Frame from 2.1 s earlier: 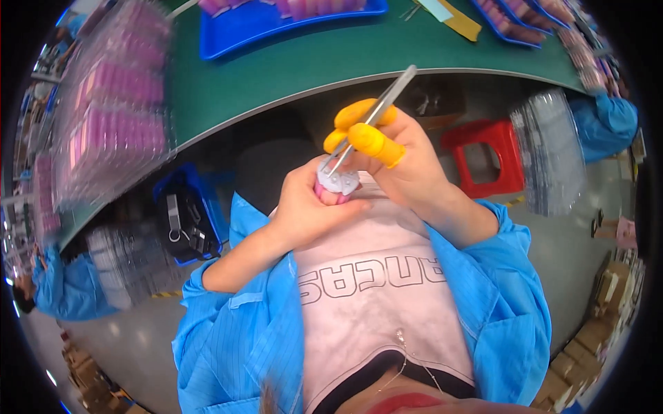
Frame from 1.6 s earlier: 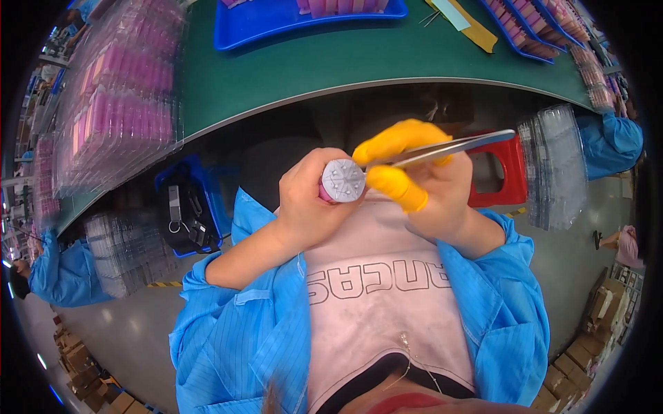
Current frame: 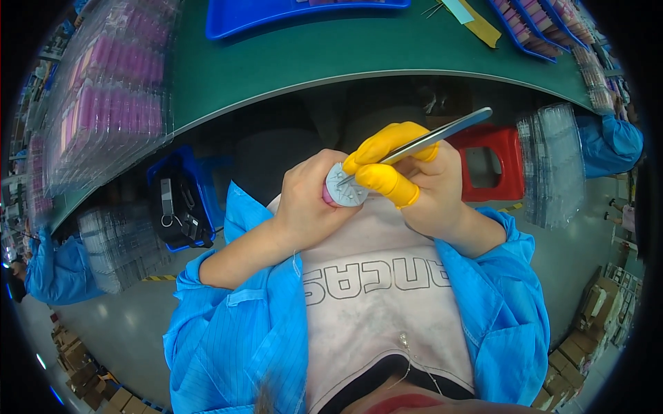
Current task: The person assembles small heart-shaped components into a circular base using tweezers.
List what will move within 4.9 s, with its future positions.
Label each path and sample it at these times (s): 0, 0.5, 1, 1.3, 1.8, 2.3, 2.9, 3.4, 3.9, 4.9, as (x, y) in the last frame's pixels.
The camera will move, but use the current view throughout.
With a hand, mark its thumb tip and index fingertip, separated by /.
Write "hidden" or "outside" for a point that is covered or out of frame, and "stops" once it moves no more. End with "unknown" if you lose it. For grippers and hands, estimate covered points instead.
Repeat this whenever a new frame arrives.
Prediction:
metal tweezers: (416, 146) (415, 148) (414, 149) (400, 172) (416, 163) (419, 175) (409, 176) (413, 169) (413, 162) (409, 161)
round pale blue base with pink sticks: (345, 186) (346, 193) (349, 197) (347, 205) (347, 199) (344, 199) (344, 197) (349, 218) (351, 210) (355, 210)
left hand: (366, 197)/(355, 168) (366, 207)/(357, 177) (368, 211)/(361, 179) (368, 212)/(359, 185) (372, 213)/(365, 182) (371, 212)/(361, 183) (369, 210)/(361, 182) (358, 250)/(374, 219) (363, 240)/(375, 204) (366, 240)/(378, 203)
right hand: (364, 185)/(358, 156) (371, 184)/(364, 159) (363, 188)/(363, 159) (358, 195)/(356, 171) (365, 201)/(362, 170) (359, 207)/(360, 181) (358, 205)/(359, 180) (364, 215)/(359, 181) (370, 206)/(364, 174) (375, 204)/(367, 177)

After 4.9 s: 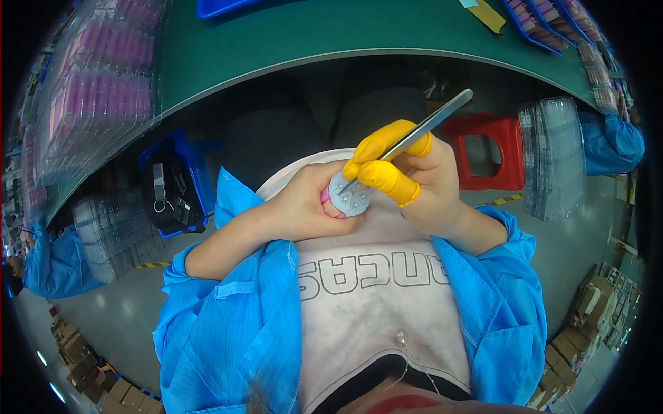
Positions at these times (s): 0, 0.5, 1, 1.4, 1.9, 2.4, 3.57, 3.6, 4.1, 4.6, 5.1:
metal tweezers: (407, 141) (408, 144) (401, 148) (405, 135) (404, 136) (407, 136) (396, 143) (396, 144) (395, 144) (398, 142) (395, 148)
round pale blue base with pink sticks: (348, 194) (350, 198) (346, 204) (347, 200) (349, 200) (350, 202) (338, 207) stops
left hand: (359, 225)/(372, 187) (358, 232)/(374, 194) (359, 233)/(376, 197) (349, 237)/(365, 206) (350, 236)/(366, 203) (351, 239)/(369, 204) (322, 251)/(337, 236) (322, 251)/(338, 236) (321, 252)/(338, 235) (320, 251)/(341, 232) (328, 249)/(349, 230)
right hand: (369, 186)/(360, 157) (363, 189)/(357, 161) (351, 200)/(349, 175) (367, 179)/(358, 151) (369, 176)/(359, 150) (368, 173)/(362, 153) (353, 191)/(344, 163) (354, 191)/(344, 164) (357, 191)/(346, 161) (355, 188)/(348, 159) (344, 195)/(340, 171)

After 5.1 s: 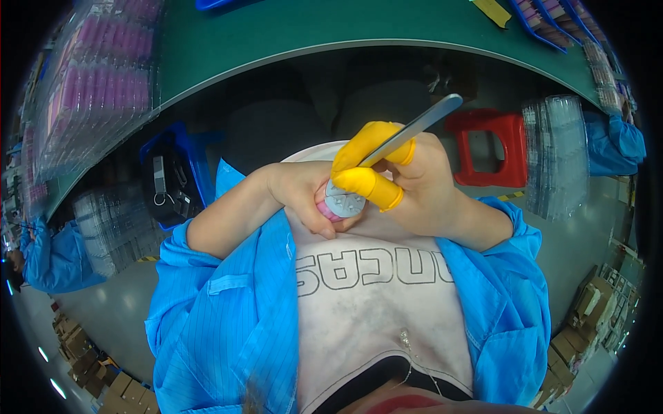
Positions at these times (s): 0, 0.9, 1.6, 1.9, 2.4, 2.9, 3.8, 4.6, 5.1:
metal tweezers: (399, 140) (407, 140) (401, 143) (402, 141) (364, 131) (380, 76) (432, 105) (430, 106) (428, 96)
round pale blue base with pink sticks: (343, 200) (340, 195) (343, 200) (337, 197) (342, 154) (335, 164) (330, 135) stops
left hand: (328, 243)/(350, 224) (323, 245)/(342, 224) (329, 247)/(351, 224) (327, 246)/(346, 223) (368, 170)/(364, 136) (374, 193)/(369, 142) (357, 134)/(337, 112) stops
right hand: (345, 188)/(342, 163) (365, 190)/(355, 155) (354, 194)/(347, 168) (348, 201)/(341, 169) (306, 164)/(310, 129) (318, 132)/(315, 99) (361, 143)/(363, 101) (351, 145)/(352, 108) (358, 133)/(354, 93)

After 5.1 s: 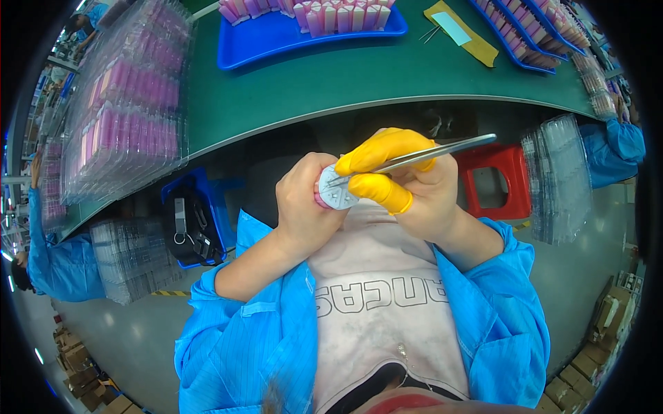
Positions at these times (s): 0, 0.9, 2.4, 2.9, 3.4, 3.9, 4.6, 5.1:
metal tweezers: (411, 159) (404, 143) (403, 159) (405, 149) (405, 141) (405, 159) (410, 154) (412, 152)
left hand: (360, 186)/(343, 168) (355, 186)/(336, 164) (358, 191)/(344, 167) (358, 191)/(344, 168) (352, 186)/(338, 163) (355, 192)/(344, 172) (361, 203)/(355, 178) (364, 198)/(354, 177)
right hand: (356, 195)/(353, 161) (355, 183)/(352, 147) (349, 188)/(348, 158) (350, 181)/(350, 150) (356, 170)/(358, 143) (355, 189)/(350, 159) (363, 187)/(360, 156) (367, 182)/(364, 158)

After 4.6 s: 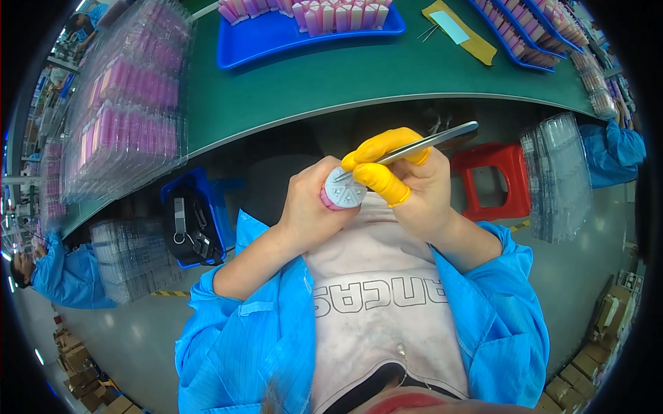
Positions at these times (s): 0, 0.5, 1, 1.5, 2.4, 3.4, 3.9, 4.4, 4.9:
metal tweezers: (407, 151) (409, 149) (422, 145) (419, 140) (424, 126) (418, 141) (420, 135) (419, 133) (396, 154)
round pale blue base with pink sticks: (343, 188) (344, 188) (341, 176) (339, 171) (340, 169) (334, 174) (334, 174) (331, 183) (317, 174)
left hand: (360, 202)/(354, 176) (362, 197)/(353, 176) (355, 177)/(341, 159) (351, 162)/(336, 150) (350, 161)/(338, 150) (353, 160)/(336, 150) (349, 159)/(334, 152) (351, 159)/(333, 149) (348, 165)/(331, 152)
right hand: (360, 184)/(357, 154) (364, 180)/(362, 155) (373, 177)/(372, 142) (371, 169)/(370, 130) (373, 159)/(372, 125) (361, 172)/(359, 141) (363, 163)/(363, 130) (380, 159)/(374, 130) (344, 177)/(343, 153)

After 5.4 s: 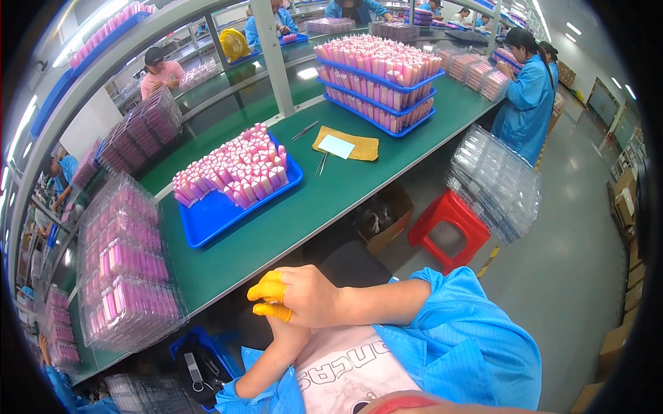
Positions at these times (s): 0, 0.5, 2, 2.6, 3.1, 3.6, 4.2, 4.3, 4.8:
metal tweezers: (294, 277) (279, 275) (309, 258) (308, 259) (305, 258) (302, 257) (302, 263) (304, 259) (310, 262)
round pale blue base with pink sticks: (291, 314) (304, 320) (298, 301) (290, 292) (290, 292) (290, 292) (292, 298) stops
left hand: (309, 291)/(293, 278) (322, 327)/(322, 307) (315, 316)/(305, 292) (306, 288)/(286, 280) (305, 287)/(285, 278) (302, 286)/(283, 279) (306, 293)/(288, 283) (308, 295)/(290, 284) (312, 296)/(292, 283)
right hand: (264, 312)/(255, 294) (276, 305)/(270, 292) (291, 295)/(284, 277) (290, 293)/(280, 267) (287, 293)/(276, 270) (283, 292)/(275, 268) (284, 301)/(273, 277) (287, 296)/(275, 272) (289, 297)/(278, 275)

